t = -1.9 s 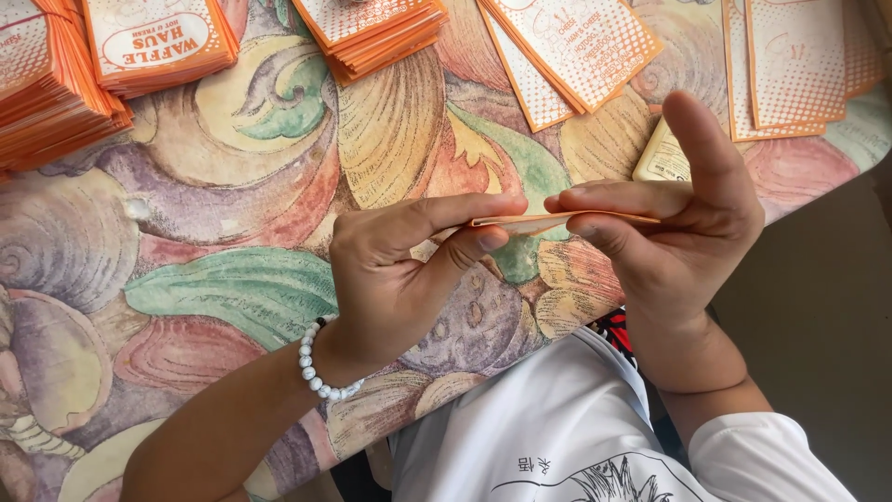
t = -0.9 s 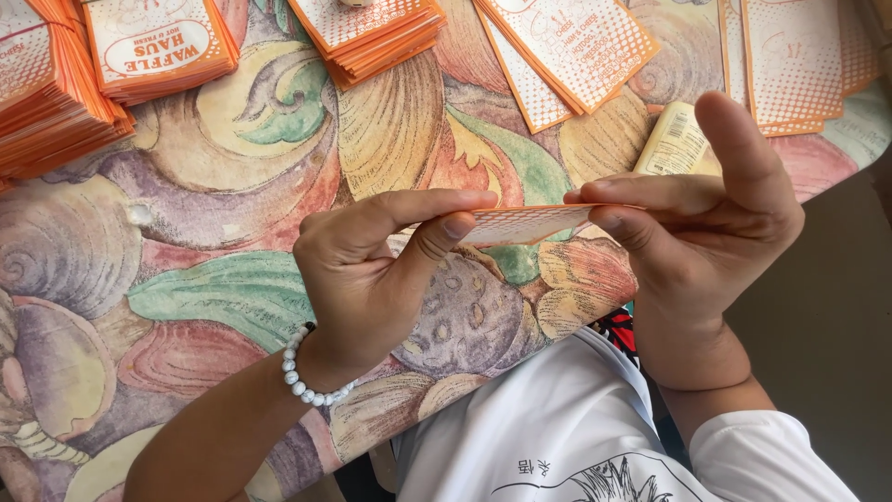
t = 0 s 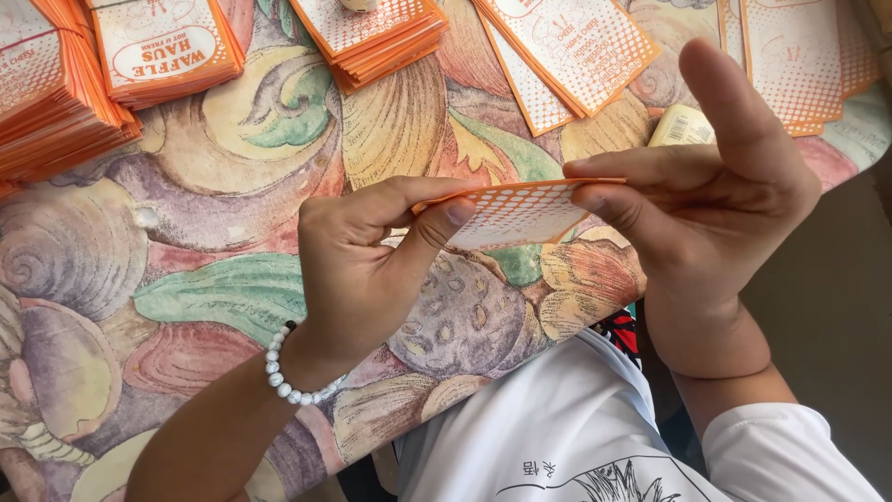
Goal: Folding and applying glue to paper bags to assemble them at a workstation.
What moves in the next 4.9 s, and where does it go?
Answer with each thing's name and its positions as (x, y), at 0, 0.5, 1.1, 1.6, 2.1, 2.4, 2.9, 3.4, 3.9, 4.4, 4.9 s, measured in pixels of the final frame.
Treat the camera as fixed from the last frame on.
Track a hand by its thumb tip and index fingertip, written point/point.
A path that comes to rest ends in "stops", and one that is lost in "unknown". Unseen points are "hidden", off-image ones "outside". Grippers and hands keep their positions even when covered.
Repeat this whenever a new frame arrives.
orange and white paper bag: (513, 212) (514, 220) (507, 219) (521, 199) (524, 198) (531, 212) (527, 225) (514, 228) (497, 233) (522, 222) (543, 238)
left hand: (465, 203)/(473, 183) (466, 210)/(470, 193) (447, 187)/(446, 158) (423, 177)/(422, 169) (424, 175)/(423, 169) (431, 185)/(429, 181) (484, 294)/(479, 224) (463, 323)/(455, 246) (460, 322)/(456, 246) (479, 327)/(464, 262) (545, 386)/(534, 322)
right hand: (582, 187)/(696, 56) (579, 180)/(683, 42) (555, 239)/(554, 127) (603, 185)/(667, 102) (625, 170)/(691, 98) (631, 160)/(677, 96) (542, 152)/(539, 137) (524, 197)/(510, 176) (512, 219)/(499, 207) (593, 224)/(610, 171) (590, 300)/(599, 262)

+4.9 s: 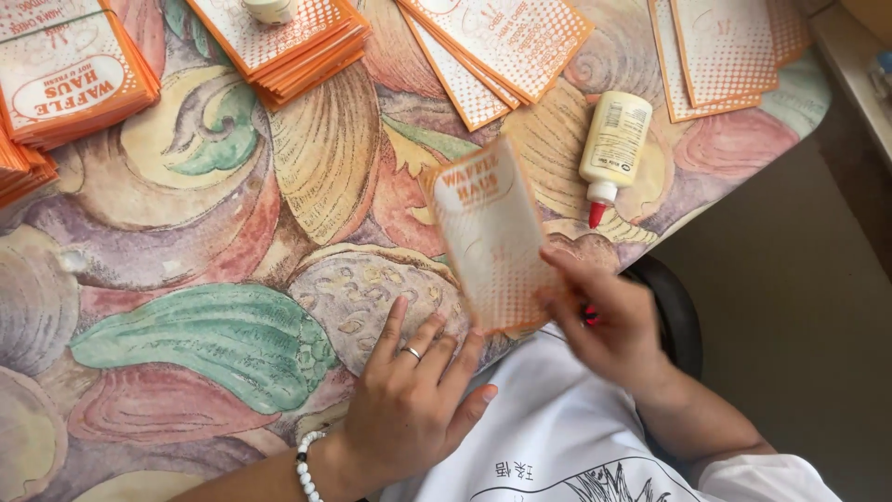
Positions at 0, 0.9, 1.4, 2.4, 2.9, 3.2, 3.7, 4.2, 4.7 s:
orange and white paper bag: (491, 237) (705, 45) stops
orange and white paper bag: (509, 33) (490, 12) (470, 15) (454, 123) (452, 142) (440, 141) stops
glue bottle with red tip: (615, 145) (615, 145) (609, 143) (599, 139) (670, 144) (575, 221) (557, 229) (572, 203) (577, 203)
left hand: (497, 390)/(483, 325) (504, 175)/(505, 107) (436, 108)/(440, 61) (445, 220)/(477, 177) (452, 235)/(492, 194) (467, 252)/(493, 193) (476, 256)/(502, 192) stops
right hand: (543, 295)/(547, 256) (552, 48)/outside (509, 106)/(501, 101) (568, 172)/(638, 86) (641, 179)/(656, 125) (536, 234)/(552, 201) (509, 238)/(530, 205) (531, 210)/(559, 172) (538, 211)/(570, 176)

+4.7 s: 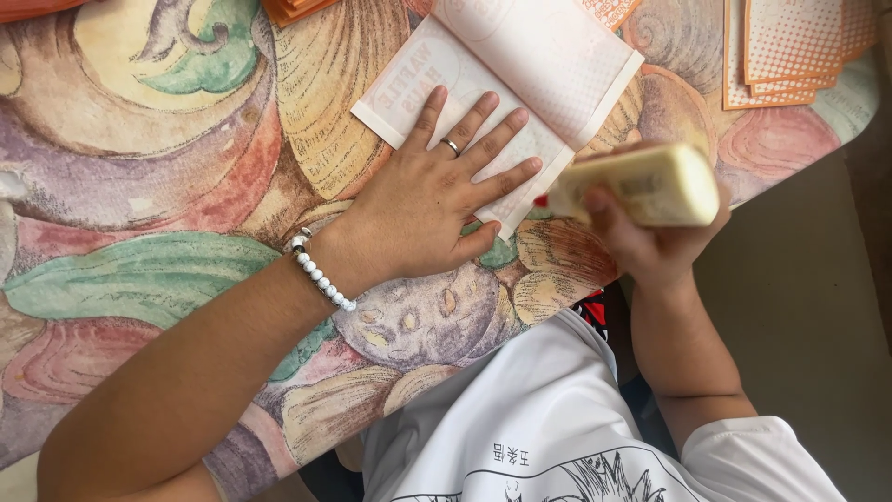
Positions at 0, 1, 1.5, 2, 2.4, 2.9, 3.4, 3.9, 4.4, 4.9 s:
orange and white paper bag: (500, 93) (502, 87) (500, 90) (502, 91) (502, 90) (503, 89) (444, 127) (438, 134) (435, 143) (431, 146)
glue bottle with red tip: (634, 187) (647, 165) (625, 189) (650, 166) (683, 137) (670, 147) (802, 104) (672, 198) (540, 276) (576, 256)
left hand: (501, 229)/(542, 165) (504, 232)/(543, 163) (501, 231)/(540, 165) (501, 231)/(543, 166) (503, 231)/(541, 166) (504, 230)/(542, 165) (414, 225)/(484, 180) (492, 212)/(493, 181) (458, 264)/(481, 223) (452, 263)/(478, 223)
right hand: (590, 190)/(633, 156) (600, 165)/(629, 140) (575, 201)/(605, 165) (604, 170)/(638, 135) (642, 129)/(669, 113) (623, 144)/(653, 126) (795, 94)/(806, 86) (633, 194)/(662, 168) (491, 280)/(528, 242) (533, 254)/(570, 221)

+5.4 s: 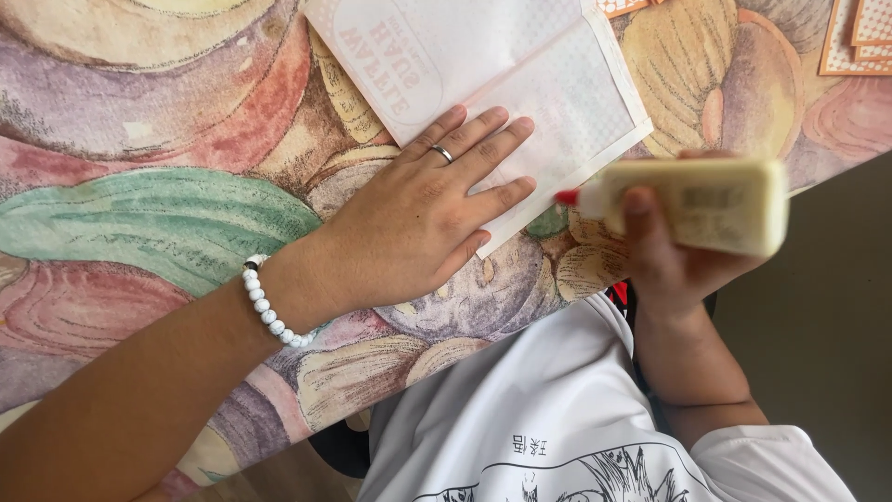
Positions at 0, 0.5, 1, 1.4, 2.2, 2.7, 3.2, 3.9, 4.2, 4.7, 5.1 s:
orange and white paper bag: (485, 86) (482, 87) (483, 87) (485, 82) (479, 83) (479, 78) (506, 115) (546, 137) (563, 149) (613, 269) (552, 286)
glue bottle with red tip: (689, 204) (736, 164) (744, 158) (771, 142) (803, 130) (800, 127) (771, 73) (843, 49) stops
left hand: (486, 231)/(531, 184) (484, 230)/(530, 182) (486, 232)/(530, 181) (485, 233)/(529, 182) (486, 231)/(528, 181) (487, 232)/(529, 183) (483, 223)/(523, 217) (483, 236)/(516, 240) (471, 237)/(514, 242) (405, 124)/(434, 171) (516, 206)/(526, 226)
right hand: (645, 186)/(698, 162) (697, 151)/(805, 157) (702, 138)/(797, 136) (728, 134)/(833, 147) (767, 110)/(866, 114) (754, 101)/(838, 92) (765, 50)/(842, 19) (594, 131)/outside (598, 153)/outside (697, 217)/(632, 189) (589, 252)/(537, 227)

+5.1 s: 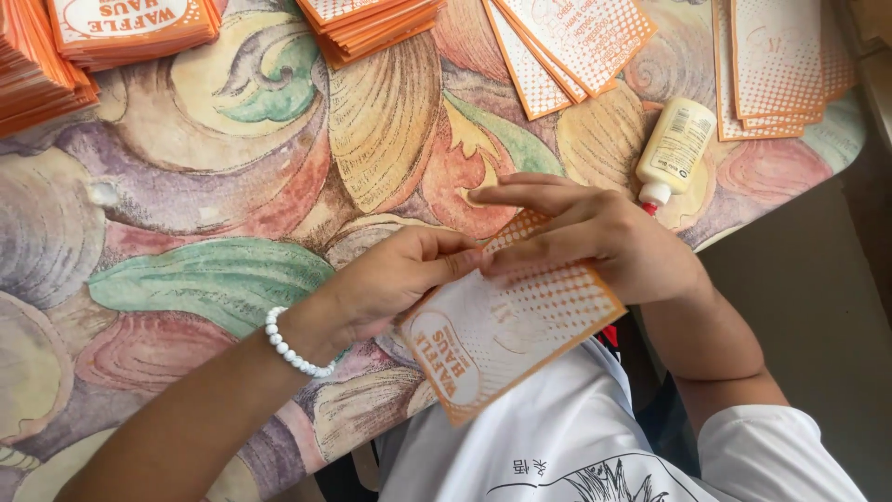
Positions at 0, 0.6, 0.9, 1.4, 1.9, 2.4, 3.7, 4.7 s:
orange and white paper bag: (513, 315) (534, 215) (540, 214) (525, 233) (516, 241) (523, 242) (533, 215) (517, 231)
left hand: (483, 257)/(496, 273) (468, 244)/(476, 195) (492, 223)/(497, 193) (480, 215)/(480, 202) (492, 228)/(494, 209) (501, 236)/(490, 139) (442, 191)/(445, 180) (453, 316)/(449, 230)
right hand: (527, 282)/(492, 268) (568, 206)/(644, 73) (565, 231)/(671, 88) (553, 219)/(617, 121) (537, 232)/(549, 219) (537, 259)/(526, 145) (617, 158)/(644, 113) (561, 185)/(550, 165)

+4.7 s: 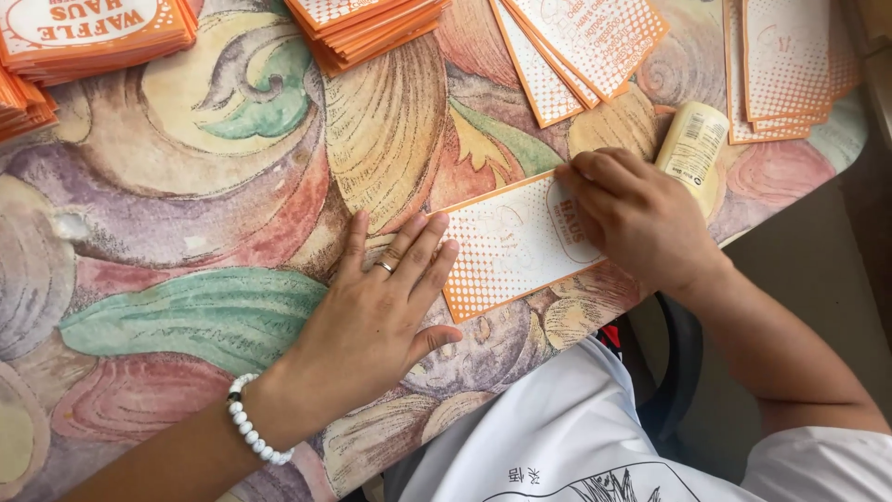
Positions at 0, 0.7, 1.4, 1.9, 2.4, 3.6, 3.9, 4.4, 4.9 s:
orange and white paper bag: (527, 243) (529, 242) (555, 319) (569, 335) (564, 333) (778, 92) (819, 46) (825, 56) (825, 56)
orange and white paper bag: (588, 36) (588, 36) (588, 36) (588, 36) (588, 36) (588, 36) (588, 36) outside outside
left hand: (464, 336)/(456, 244) (469, 326)/(461, 247) (488, 342)/(503, 299) (554, 304)/(543, 296) (543, 298)/(533, 301) (526, 150)/(526, 126) (543, 186)/(559, 124) (558, 182)/(568, 119) (542, 147)/(543, 125)
right hand: (570, 191)/(558, 170) (582, 178)/(575, 170) (582, 277)/(600, 242) (605, 295)/(623, 291) (612, 285)/(612, 278) unknown

